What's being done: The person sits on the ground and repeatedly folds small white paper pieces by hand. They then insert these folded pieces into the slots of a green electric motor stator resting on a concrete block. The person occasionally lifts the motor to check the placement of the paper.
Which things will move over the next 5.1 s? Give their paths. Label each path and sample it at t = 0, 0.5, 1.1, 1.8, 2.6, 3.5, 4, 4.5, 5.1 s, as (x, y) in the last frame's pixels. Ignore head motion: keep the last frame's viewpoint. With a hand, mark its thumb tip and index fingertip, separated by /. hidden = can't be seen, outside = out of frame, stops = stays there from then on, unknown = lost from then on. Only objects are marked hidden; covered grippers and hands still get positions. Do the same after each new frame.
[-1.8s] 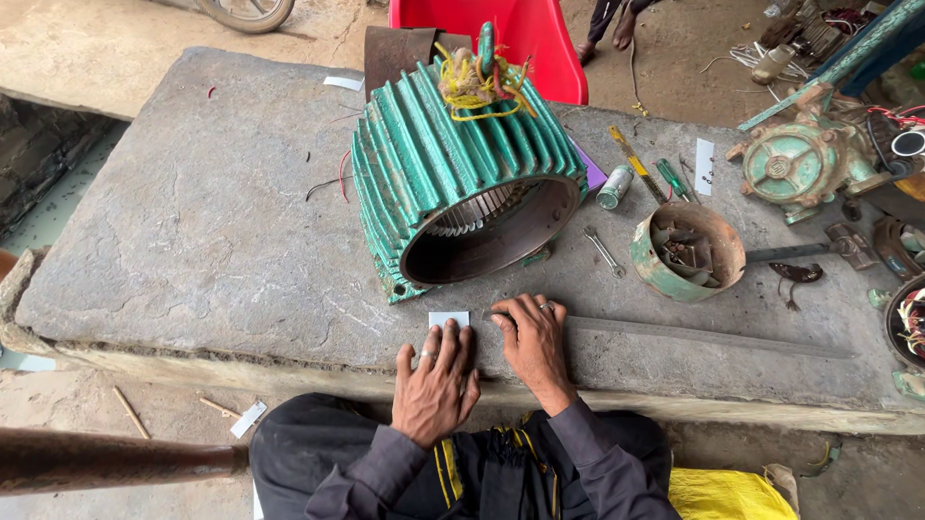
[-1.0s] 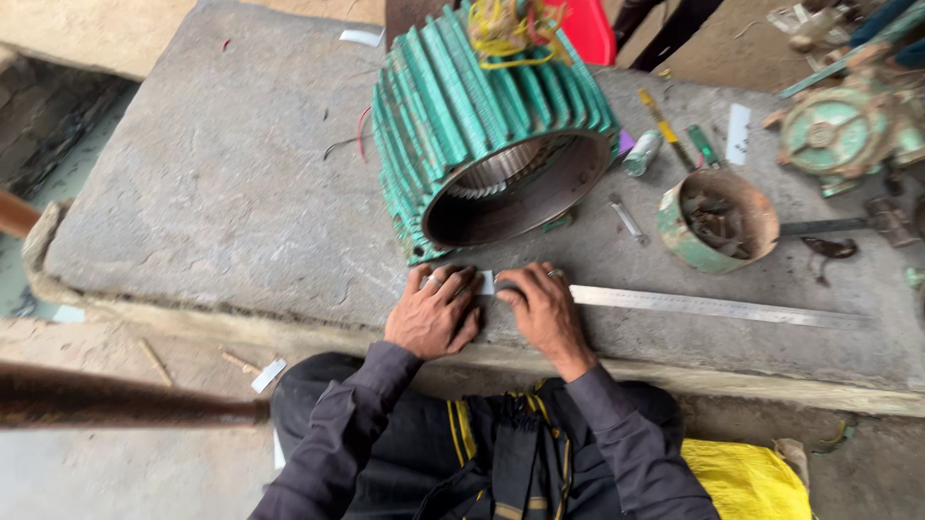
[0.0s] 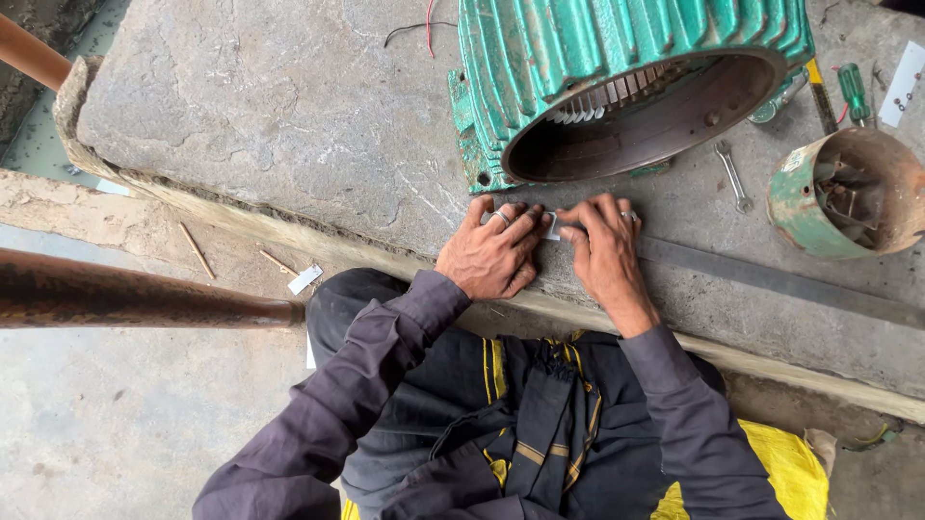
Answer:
long steel ruler: (783, 282) (783, 271) (782, 273) (790, 277) (776, 283) (768, 311) (766, 299) stops
small white paper piece: (548, 227) (548, 226) (549, 224) (548, 225) (536, 223) (535, 245) (548, 283) (581, 278) (605, 292)
left hand: (536, 263)/(544, 209) (537, 264)/(544, 210) (537, 262)/(542, 209) (535, 261)/(545, 212) (555, 287)/(557, 238) (532, 285)/(551, 249) (537, 272)/(537, 262) (567, 269)/(571, 263) (614, 322)/(605, 276)
right hand: (565, 224)/(564, 212) (561, 226)/(560, 216) (560, 223)/(562, 210) (562, 228)/(565, 216) (563, 230)/(566, 220) (591, 210)/(593, 204) (608, 301)/(594, 283) (611, 280)/(582, 267) (612, 321)/(614, 303)

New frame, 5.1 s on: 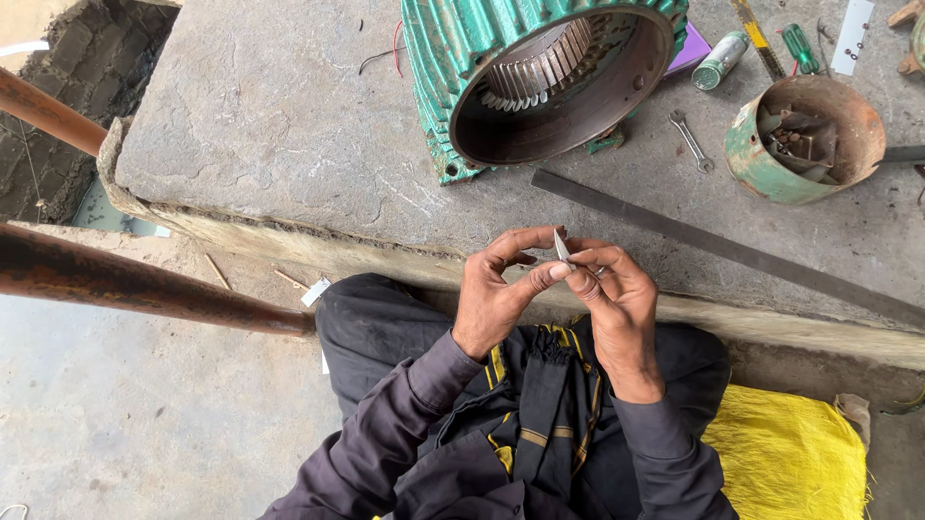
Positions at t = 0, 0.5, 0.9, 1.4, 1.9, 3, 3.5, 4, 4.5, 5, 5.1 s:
small white paper piece: (561, 250) (568, 269) (571, 269) (567, 217) (560, 207) (558, 212) (559, 213) (559, 215) (581, 116) stops
left hand: (565, 271)/(559, 235) (560, 280)/(569, 255) (553, 290)/(559, 251) (549, 225)/(552, 206) (545, 211)/(543, 194) (548, 213)/(550, 201) (548, 214)/(551, 203) (548, 214)/(550, 203) (542, 202)/(544, 186) stops
right hand: (573, 277)/(575, 261) (567, 286)/(586, 263) (575, 283)/(589, 260) (566, 230)/(574, 208) (558, 220)/(571, 194) (565, 216)/(570, 210) (565, 217)/(570, 212) (567, 217)/(571, 209) (577, 114)/(581, 111) (572, 106)/(575, 102) (572, 105)/(577, 101)

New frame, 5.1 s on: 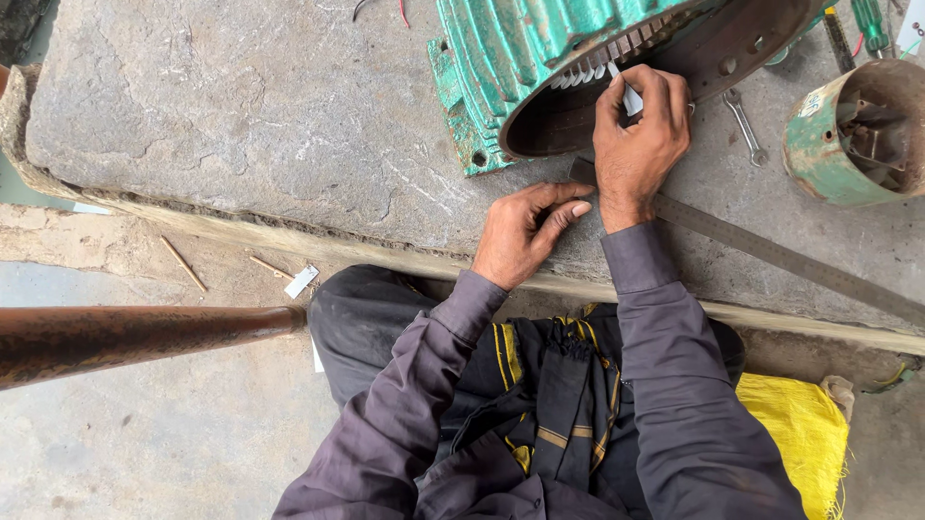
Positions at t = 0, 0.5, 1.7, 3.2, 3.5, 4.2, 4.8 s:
small white paper piece: (626, 91) (625, 90) (621, 80) (621, 81) (636, 78) stops
left hand: (587, 210)/(589, 189) (586, 209)/(587, 189) (587, 214)/(584, 196) (515, 199)/(501, 190) (423, 150)/(419, 145) (421, 155)/(417, 151) (423, 156)/(419, 157)
right hand: (619, 81)/(628, 78) (612, 77)/(619, 73) (612, 98)/(636, 76) (608, 96)/(644, 66) (621, 87)/(642, 69) (624, 101)/(647, 82) (635, 86)/(644, 78)

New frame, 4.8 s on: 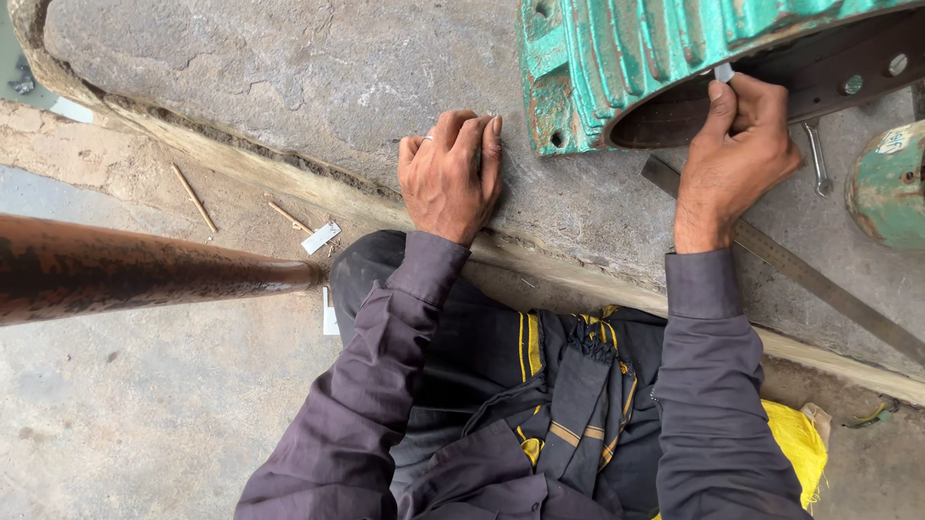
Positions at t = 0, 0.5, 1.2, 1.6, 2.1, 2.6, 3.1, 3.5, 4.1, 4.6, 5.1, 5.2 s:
small white paper piece: (724, 72) (726, 63) (716, 66) (711, 65) (701, 62) hidden hidden hidden hidden hidden hidden hidden
left hand: (497, 124)/(489, 124) (499, 121)/(490, 123) (495, 123)/(487, 124) (492, 122)/(485, 125) (487, 117)/(478, 119) outside outside outside outside outside stops
right hand: (719, 87)/(732, 80) (735, 77)/(742, 64) (727, 65)/(747, 65) (728, 63)/(740, 64) (714, 59)/(730, 59) (633, 147)/(690, 92) (607, 140)/(645, 112) (602, 148)/(632, 125) (598, 155)/(631, 142) (595, 158)/(621, 144) (599, 151)/(627, 134) (598, 152)/(626, 136)

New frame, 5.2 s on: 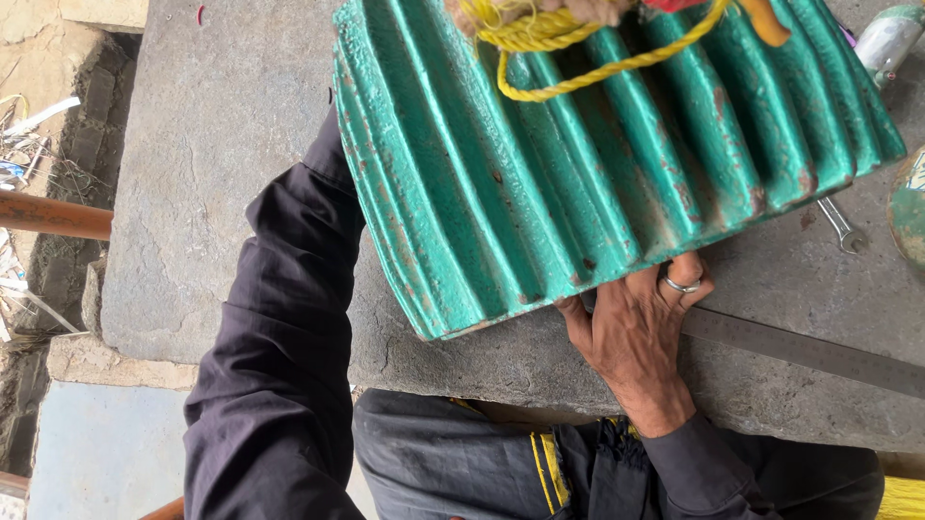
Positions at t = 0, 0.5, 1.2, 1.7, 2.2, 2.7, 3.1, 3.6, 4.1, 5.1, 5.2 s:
small white paper piece: hidden hidden hidden hidden hidden (881, 422) (897, 412) (824, 455) (865, 505) (616, 336) (617, 331)
left hand: (414, 22)/(454, 21) (408, 14)/(448, 14) outside outside outside (456, 428)/(479, 375) (468, 408)/(489, 358) (455, 423)/(485, 395) (364, 452)/(397, 423) (613, 326)/(604, 293) (612, 324)/(607, 285)
right hand: (546, 291)/(594, 242) (530, 291)/(586, 246) (702, 432)/(751, 379) outside outside (880, 478)/(891, 467) (876, 424)/(910, 422) (869, 468)/(851, 444) (878, 507)/(849, 486) (635, 304)/(640, 297) (636, 303)/(641, 294)

